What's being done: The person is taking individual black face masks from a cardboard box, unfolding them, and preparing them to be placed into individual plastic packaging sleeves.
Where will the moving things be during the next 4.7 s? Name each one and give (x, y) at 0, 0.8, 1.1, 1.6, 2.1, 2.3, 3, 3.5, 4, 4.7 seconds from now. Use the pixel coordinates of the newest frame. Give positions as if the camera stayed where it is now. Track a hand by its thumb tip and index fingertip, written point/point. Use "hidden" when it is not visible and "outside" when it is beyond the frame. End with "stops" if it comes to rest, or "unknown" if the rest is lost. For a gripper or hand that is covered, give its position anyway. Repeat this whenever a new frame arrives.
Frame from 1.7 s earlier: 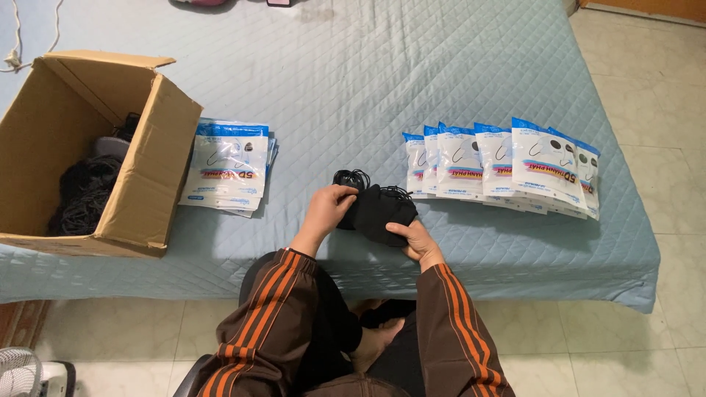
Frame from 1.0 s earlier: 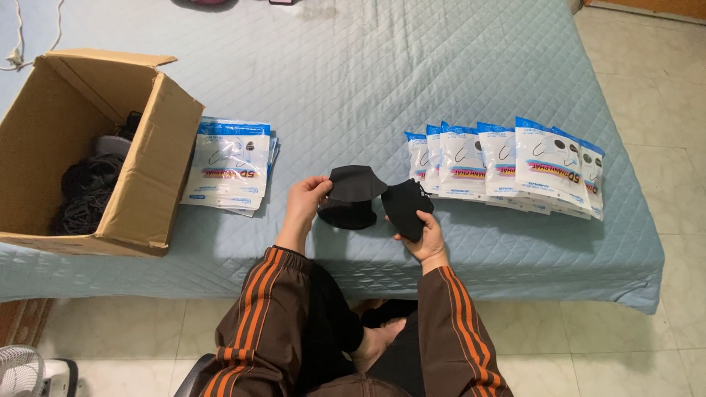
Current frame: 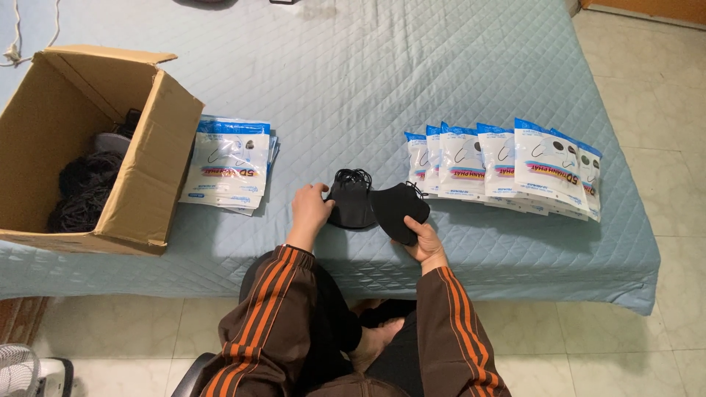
bunch of black face masks: (399, 213) (395, 218) (405, 216) (407, 212) (402, 212) (397, 217) (397, 216) (395, 217) (407, 212) (415, 210)
black face mask: hidden (391, 215) (374, 209) (358, 181) (349, 199) (349, 199) (349, 199) (349, 199) hidden hidden
black face mask: hidden hidden hidden hidden hidden hidden hidden (391, 214) (371, 178) (354, 196)
left hand: (331, 202)/(324, 191) (357, 209)/(360, 198) (347, 200)/(347, 197) (330, 183)/(329, 178) (327, 195)/(322, 188) (347, 189)/(346, 183) (370, 215)/(371, 199) (365, 215)/(366, 210) (341, 180)/(343, 174) (331, 199)/(332, 191)

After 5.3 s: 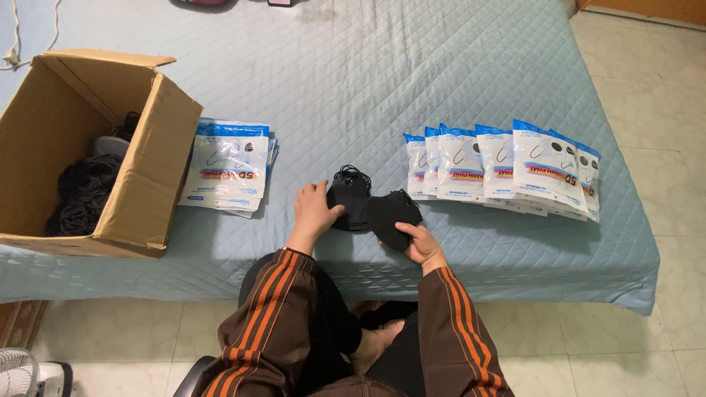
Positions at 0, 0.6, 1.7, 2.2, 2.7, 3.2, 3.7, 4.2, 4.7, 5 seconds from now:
bunch of black face masks: (394, 218) (389, 220) (394, 215) (394, 217) (394, 218) (394, 219) (401, 221) (408, 214) (395, 217) (393, 216)
black face mask: hidden hidden hidden hidden hidden hidden (377, 193) (352, 202) stops
left hand: (341, 208)/(324, 182) (347, 232)/(336, 178) (369, 218)/(364, 200) (368, 216)/(361, 199) (370, 219)/(364, 202) (370, 218)/(372, 199) (349, 189)/(350, 184) (327, 200)/(328, 194) (327, 200)/(321, 190) (361, 200)/(358, 191)
right hand: (396, 226)/(391, 209) (392, 226)/(387, 210) (401, 219)/(390, 207) (400, 220)/(391, 206) (398, 223)/(390, 207) (397, 221)/(392, 206) (399, 218)/(391, 205) (412, 210)/(406, 205) (400, 221)/(392, 208) (397, 223)/(392, 205)

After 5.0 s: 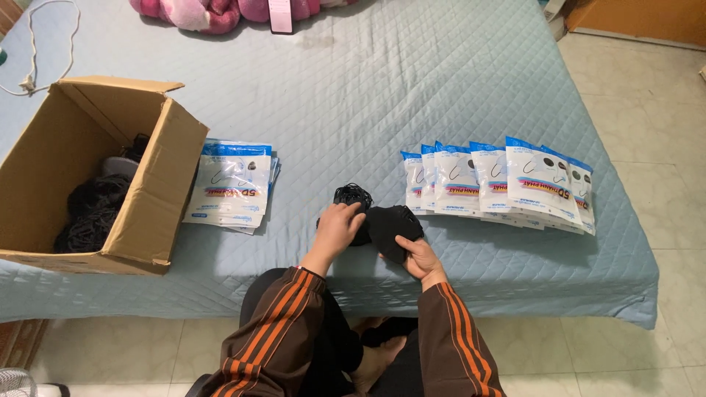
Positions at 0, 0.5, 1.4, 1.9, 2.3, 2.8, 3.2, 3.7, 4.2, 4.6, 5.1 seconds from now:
bunch of black face masks: (394, 232) (393, 234) (406, 227) (397, 230) (395, 232) (394, 233) (394, 234) (396, 232) (407, 226) (402, 228) (396, 231)
black face mask: hidden hidden hidden hidden hidden hidden hidden (389, 227) (352, 212) (350, 218) (342, 213)
left hand: (362, 216)/(359, 207) (376, 229)/(373, 210) (332, 210)/(332, 203) (325, 218)/(324, 210) (358, 213)/(357, 200) (376, 225)/(373, 211) (370, 224)/(373, 207) (362, 219)/(365, 213) (328, 209)/(329, 203) (326, 216)/(323, 211) (368, 218)/(362, 202)

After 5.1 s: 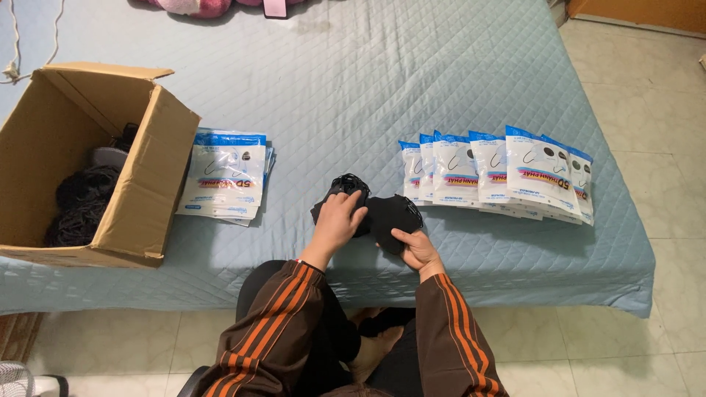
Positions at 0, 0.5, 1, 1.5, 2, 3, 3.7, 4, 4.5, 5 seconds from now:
black face mask: hidden hidden (388, 218) (345, 200) (346, 210) (339, 205) (339, 205) hidden hidden hidden
black face mask: hidden hidden hidden hidden hidden hidden (385, 218) (350, 186) (345, 209) (341, 208)
left hand: (366, 210)/(359, 194) (373, 221)/(373, 207) (360, 216)/(364, 206) (323, 205)/(320, 194) (321, 210)/(318, 199) (372, 227)/(373, 201) (363, 210)/(368, 205) (325, 191)/(326, 185) (316, 207)/(318, 201) (325, 205)/(318, 195)
right hand: (393, 232)/(391, 212) (392, 233)/(390, 216) (394, 228)/(388, 215) (398, 222)/(392, 213) (401, 218)/(389, 208) (395, 231)/(389, 215) stops

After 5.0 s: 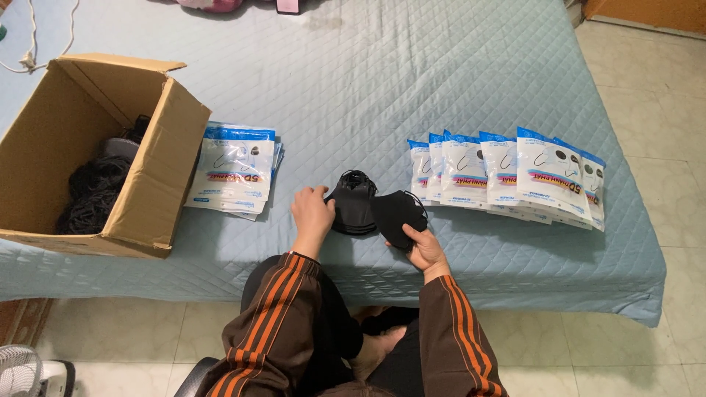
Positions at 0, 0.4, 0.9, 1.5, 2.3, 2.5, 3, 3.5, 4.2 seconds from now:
black face mask: hidden hidden (393, 219) (359, 190) (352, 205) (348, 204) (348, 204) (348, 204) hidden
black face mask: hidden hidden hidden hidden hidden hidden hidden (395, 221) (351, 188)
left hand: (331, 201)/(325, 191) (373, 210)/(367, 195) (370, 212)/(372, 206) (335, 193)/(337, 186) (325, 203)/(323, 196) (332, 198)/(328, 190) (376, 212)/(375, 196) (376, 216)/(375, 213) (328, 196)/(329, 187)

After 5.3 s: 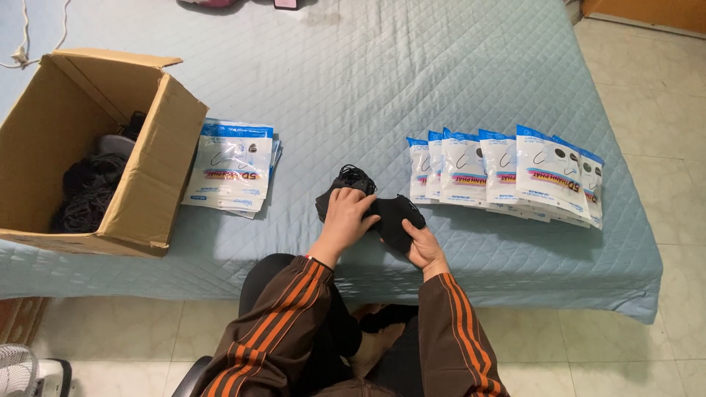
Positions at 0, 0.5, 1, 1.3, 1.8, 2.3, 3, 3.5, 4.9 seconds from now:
black face mask: hidden hidden (389, 212) (360, 180) (351, 201) (347, 201) (347, 201) hidden hidden
black face mask: hidden hidden hidden hidden hidden hidden hidden (383, 200) (349, 203)
left hand: (376, 217)/(374, 199) (376, 217)/(378, 199) (365, 204)/(365, 199) (333, 186)/(332, 179) (323, 199)/(326, 191) (362, 195)/(359, 187) (374, 216)/(378, 208) (354, 196)/(359, 187) (322, 198)/(318, 188)

